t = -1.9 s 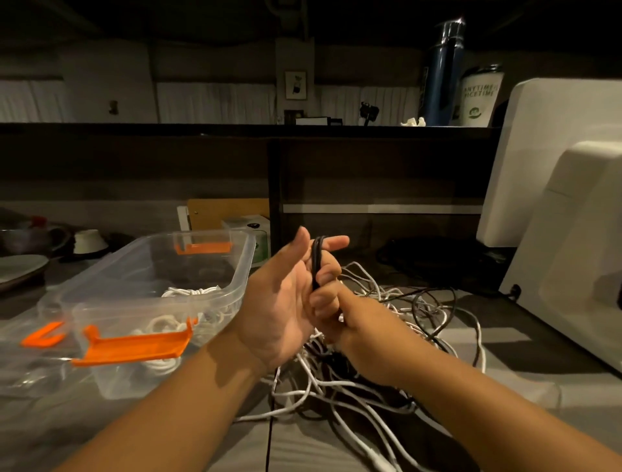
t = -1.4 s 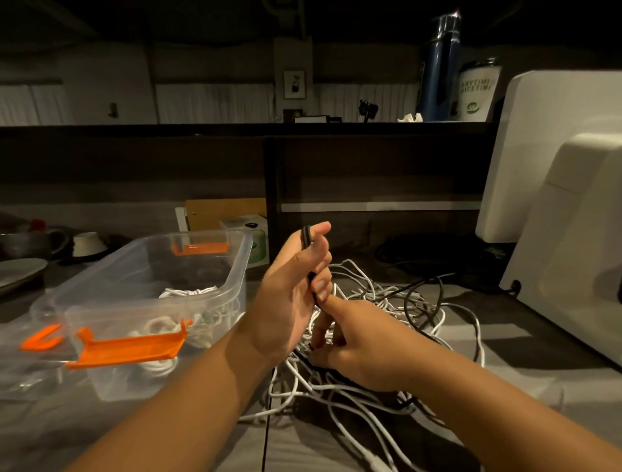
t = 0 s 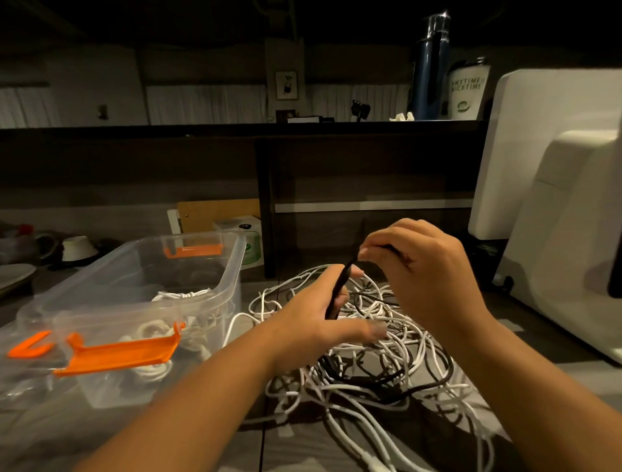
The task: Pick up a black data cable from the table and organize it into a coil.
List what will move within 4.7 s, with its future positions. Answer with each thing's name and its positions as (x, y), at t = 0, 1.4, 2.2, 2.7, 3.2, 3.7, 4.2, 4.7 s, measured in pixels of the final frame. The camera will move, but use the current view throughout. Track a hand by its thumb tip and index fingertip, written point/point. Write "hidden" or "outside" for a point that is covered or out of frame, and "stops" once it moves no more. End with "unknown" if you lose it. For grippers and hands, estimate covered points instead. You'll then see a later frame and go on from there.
black data cable: (339, 287) (308, 246) (338, 265) (300, 262) (316, 250) (310, 255) (317, 275) (319, 274)
left hand: (386, 330)/(374, 273) (353, 271)/(325, 236) (356, 265)/(372, 286) (302, 228)/(341, 239) (336, 250)/(345, 245) (340, 276)/(326, 252) (340, 276)/(318, 294) (325, 251)/(321, 279)
right hand: (369, 245)/(362, 247) (309, 320)/(320, 331) (359, 252)/(353, 245) (321, 281)/(311, 297) (296, 354)/(285, 344) (321, 324)/(308, 301) (321, 296)/(329, 282) (328, 287)/(324, 287)

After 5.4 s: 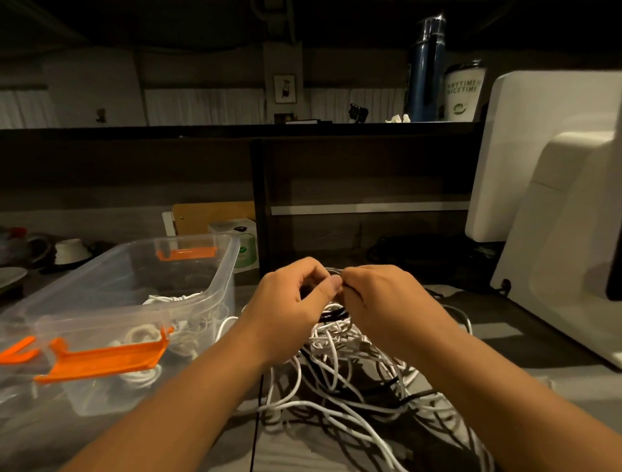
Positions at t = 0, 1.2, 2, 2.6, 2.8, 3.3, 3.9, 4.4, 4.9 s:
black data cable: (330, 287) (340, 285) (308, 287) (343, 301) (348, 302) (352, 317) (346, 316) (370, 330) (372, 323)
left hand: (336, 275)/(337, 291) (309, 256)/(313, 263) (281, 261)/(285, 266) (342, 277)/(333, 288) (347, 276)/(341, 284) (369, 332)/(357, 316) (354, 327)/(361, 306) (357, 339)/(374, 324) (370, 334)/(370, 320)
right hand: (332, 281)/(336, 295) (352, 277)/(342, 282) (318, 305)/(330, 315) (348, 249)/(355, 268) (352, 243)/(360, 268) (351, 259)/(353, 291) (339, 247)/(349, 286) (336, 253)/(357, 297) (347, 246)/(354, 289)

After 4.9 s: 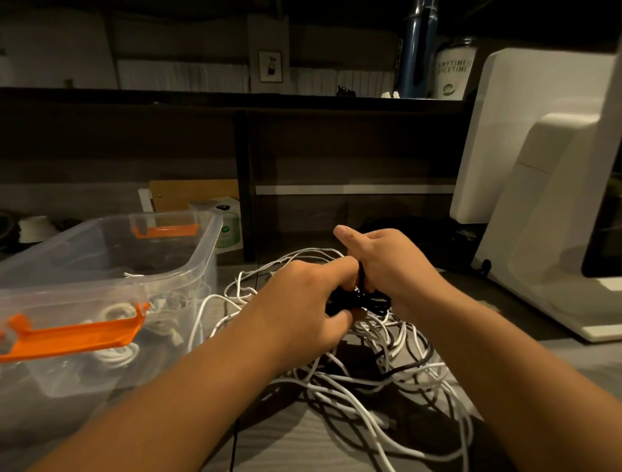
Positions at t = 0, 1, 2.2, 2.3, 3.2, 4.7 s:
black data cable: (358, 300) (299, 229) (328, 241) (328, 241) (314, 256) (312, 269)
left hand: (356, 311)/(357, 296) (291, 233)/(303, 229) (326, 261)/(329, 243) (328, 260)/(332, 245) (318, 258)/(314, 262) (311, 290)/(323, 266)
right hand: (334, 222)/(341, 267) (313, 267)/(307, 254) (334, 239)/(337, 234) (332, 240)/(337, 236) (321, 259)/(333, 258) (315, 282)/(319, 267)

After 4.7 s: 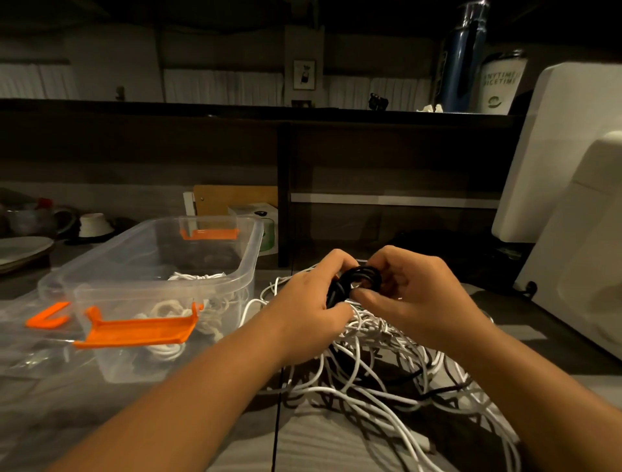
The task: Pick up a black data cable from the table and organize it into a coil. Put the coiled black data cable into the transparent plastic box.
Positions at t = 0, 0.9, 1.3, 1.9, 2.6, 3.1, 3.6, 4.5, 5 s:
black data cable: (352, 282) (353, 271) (342, 266) (364, 227) (201, 202) (163, 260) (149, 305) stops
left hand: (349, 303)/(363, 280) (349, 286)/(371, 262) (344, 277)/(327, 250) (345, 225)/(344, 215) (194, 206)/(190, 199) (166, 249)/(155, 250) (166, 259)/(163, 255) (343, 263)/(348, 268) (347, 294)/(355, 297)
right hand: (354, 295)/(358, 281) (357, 280)/(372, 279) (362, 269)/(369, 264) (389, 236)/(388, 239) (239, 212)/(238, 216) (202, 262)/(187, 267) (220, 249)/(199, 261) (365, 255)/(354, 259) (363, 305)/(354, 308)

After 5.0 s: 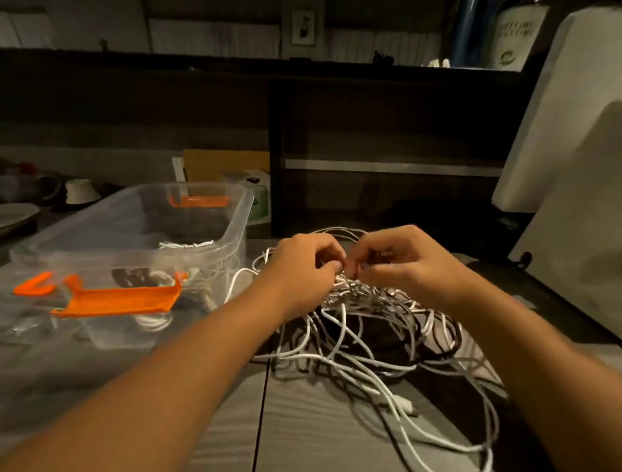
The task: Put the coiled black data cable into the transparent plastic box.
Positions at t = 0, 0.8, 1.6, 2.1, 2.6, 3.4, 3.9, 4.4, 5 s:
white data cable: (344, 275) (350, 189) (356, 218) (322, 199) (395, 208) (352, 209) (350, 211) (354, 210) (356, 218)
left hand: (338, 263)/(347, 266) (322, 204)/(338, 222) (358, 251)/(365, 235) (328, 199)/(337, 199) (372, 254)/(385, 270) (326, 219)/(345, 229) (316, 203)/(332, 214) (332, 207)/(337, 237) (363, 251)/(353, 255)
right hand: (353, 275)/(344, 277) (372, 215)/(362, 227) (362, 232)/(361, 237) (328, 254)/(322, 269) (380, 212)/(367, 217) (372, 220)/(361, 244) (351, 234)/(349, 254) (370, 213)/(360, 230) (378, 225)/(369, 226)

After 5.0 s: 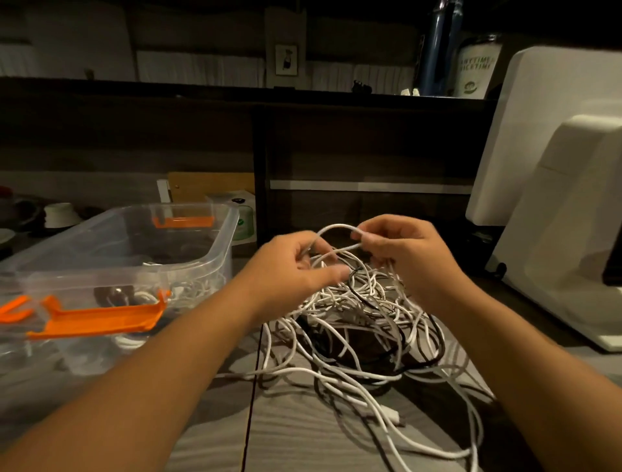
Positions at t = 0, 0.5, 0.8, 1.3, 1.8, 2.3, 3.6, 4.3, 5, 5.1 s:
white data cable: (339, 234) (339, 238) (345, 247) (361, 233) (373, 249) (325, 211) (369, 220) (346, 225) (340, 240) (346, 243)
left hand: (347, 264)/(338, 269) (322, 238)/(324, 255) (330, 250)/(324, 269) (343, 251)/(342, 272) (341, 334)/(345, 300) (298, 203)/(313, 224) (340, 246)/(367, 269) (312, 234)/(327, 259) (311, 210)/(322, 232) (300, 208)/(322, 220)
right hand: (360, 239)/(352, 241) (362, 262)/(366, 269) (345, 291)/(353, 294) (367, 236)/(361, 238) (382, 245)/(373, 232) (334, 280)/(317, 267) (365, 226)/(352, 235) (363, 236)/(376, 278) (335, 256)/(331, 274) (320, 275)/(317, 290)

